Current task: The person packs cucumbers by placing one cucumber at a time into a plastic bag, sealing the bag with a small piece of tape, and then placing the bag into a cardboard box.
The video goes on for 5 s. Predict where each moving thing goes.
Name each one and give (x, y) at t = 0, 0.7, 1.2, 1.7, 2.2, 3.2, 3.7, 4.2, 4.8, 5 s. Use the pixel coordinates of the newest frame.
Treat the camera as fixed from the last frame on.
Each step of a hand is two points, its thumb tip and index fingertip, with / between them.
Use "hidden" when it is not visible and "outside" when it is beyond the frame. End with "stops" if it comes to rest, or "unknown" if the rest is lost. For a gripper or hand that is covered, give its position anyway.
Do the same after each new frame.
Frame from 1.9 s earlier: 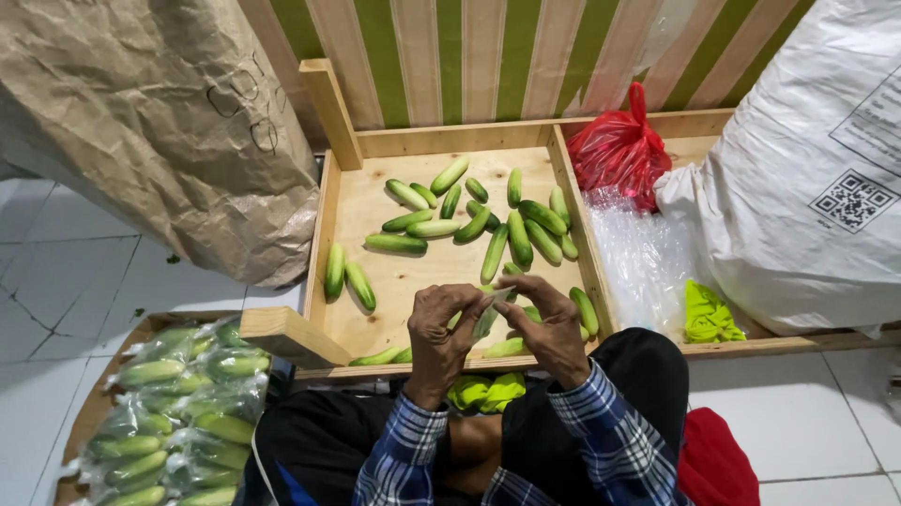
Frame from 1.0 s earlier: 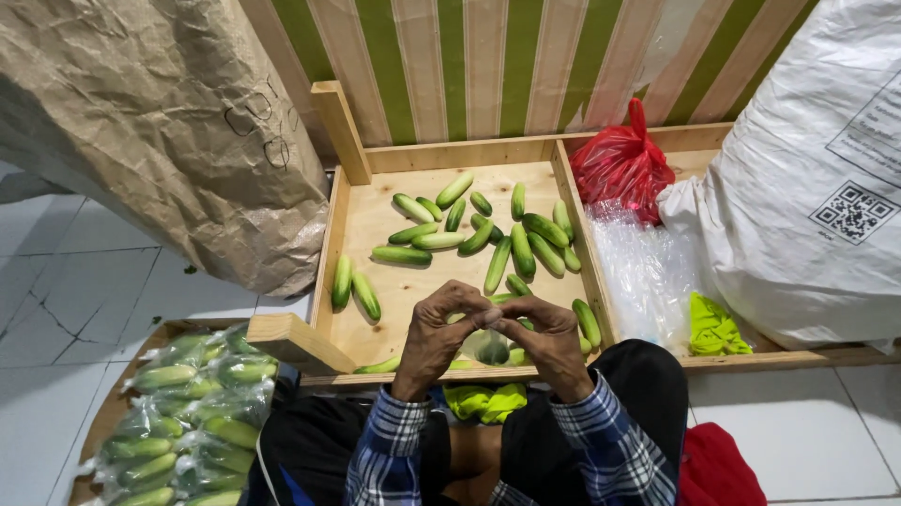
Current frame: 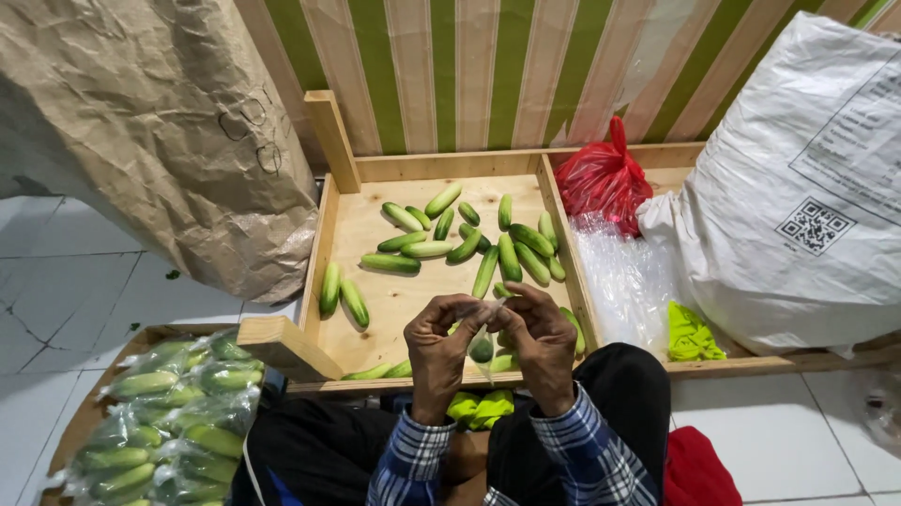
cucumber in a clear plastic bag: (481, 343) (483, 344) (486, 342) (474, 351) (454, 376) (446, 382) (449, 382) (450, 386) (469, 387) (466, 386)
left hand: (491, 309)/(475, 299) (480, 310)/(479, 304) (492, 315)/(486, 310) (482, 329)/(473, 305) (453, 330)/(468, 336) (441, 328)/(458, 344) (460, 333)/(461, 352) (457, 333)/(459, 350) (460, 330)/(460, 350) (462, 327)/(467, 347)
right hand: (502, 306)/(505, 285) (499, 307)/(502, 300) (498, 314)/(490, 312) (482, 319)/(481, 317) (469, 302)/(466, 322) (487, 301)/(472, 290) (462, 326)/(455, 321) (463, 329)/(455, 321) (467, 333)/(458, 319) (464, 328)/(463, 315)

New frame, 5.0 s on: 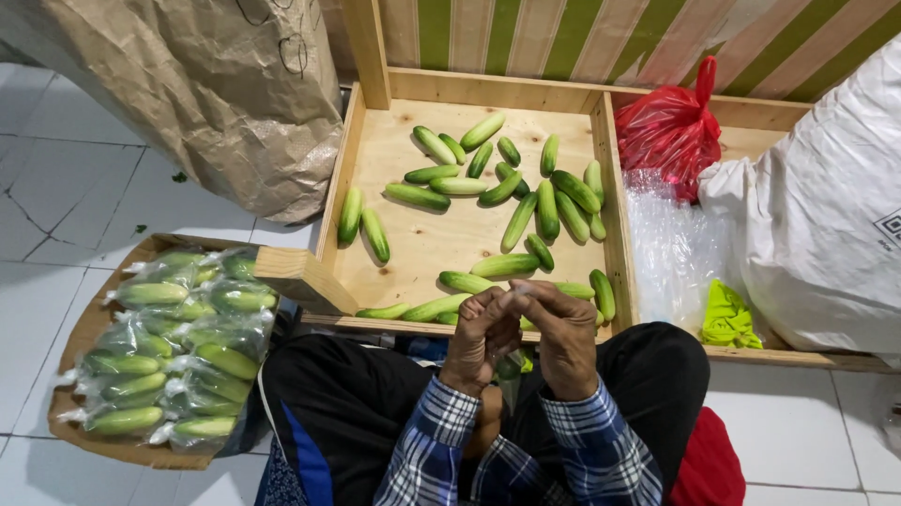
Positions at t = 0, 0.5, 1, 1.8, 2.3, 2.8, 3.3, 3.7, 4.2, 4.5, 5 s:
cucumber in a clear plastic bag: (508, 358) (474, 275) (487, 322) (485, 322) (476, 318) (477, 318) (475, 322) (472, 312) (477, 306) stops
left hand: (511, 293)/(513, 315) (492, 272)/(486, 246) (473, 293)/(493, 292) (472, 308)/(474, 300) (470, 308)/(466, 300) (469, 312)/(462, 312) (466, 315)/(462, 309) (470, 301)/(464, 296) (480, 302)/(476, 292) (467, 299)/(464, 283) (470, 292)/(471, 286)
right hand: (515, 296)/(515, 281) (500, 267)/(500, 254) (506, 317)/(501, 311) (489, 322)/(484, 318) (474, 292)/(490, 288) (476, 309)/(475, 291) (475, 321)/(476, 302) (477, 307)/(474, 293) (481, 300)/(480, 292) (480, 298)/(479, 292) (483, 298)/(474, 286)

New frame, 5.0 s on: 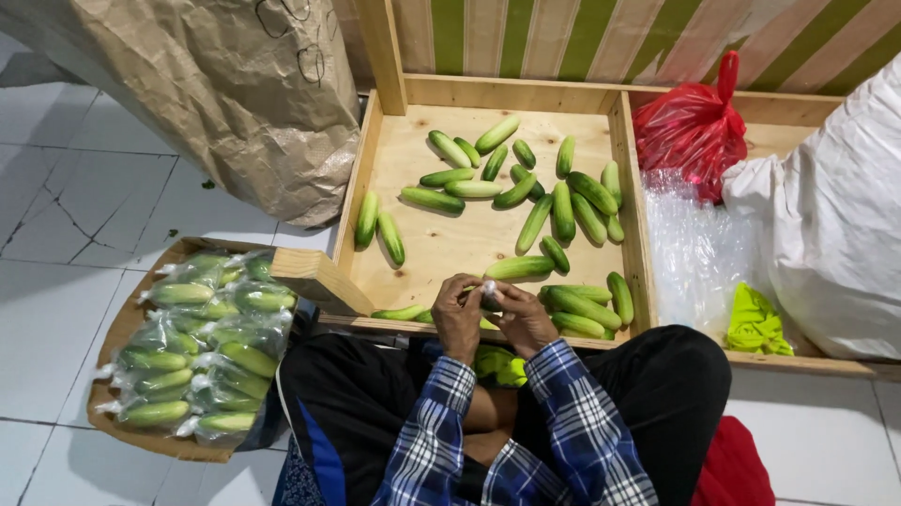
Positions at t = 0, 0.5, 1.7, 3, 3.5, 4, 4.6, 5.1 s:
cucumber in a clear plastic bag: (490, 298) (494, 293) (487, 294) (188, 371) (163, 401) (161, 399) stops
left hand: (480, 288)/(480, 281) (485, 288)/(486, 278) (478, 282)/(478, 281) (117, 385)/(127, 387) (117, 410)/(119, 411) (123, 418)/(122, 417) (207, 387)/(183, 404) (208, 388)/(190, 402)
right hand: (492, 294)/(484, 281) (489, 281)/(482, 275) (491, 280)/(490, 272) (239, 370)/(243, 360) (196, 413)/(205, 385) (193, 417)/(200, 380) (199, 411)/(190, 385) (200, 409)/(190, 388)

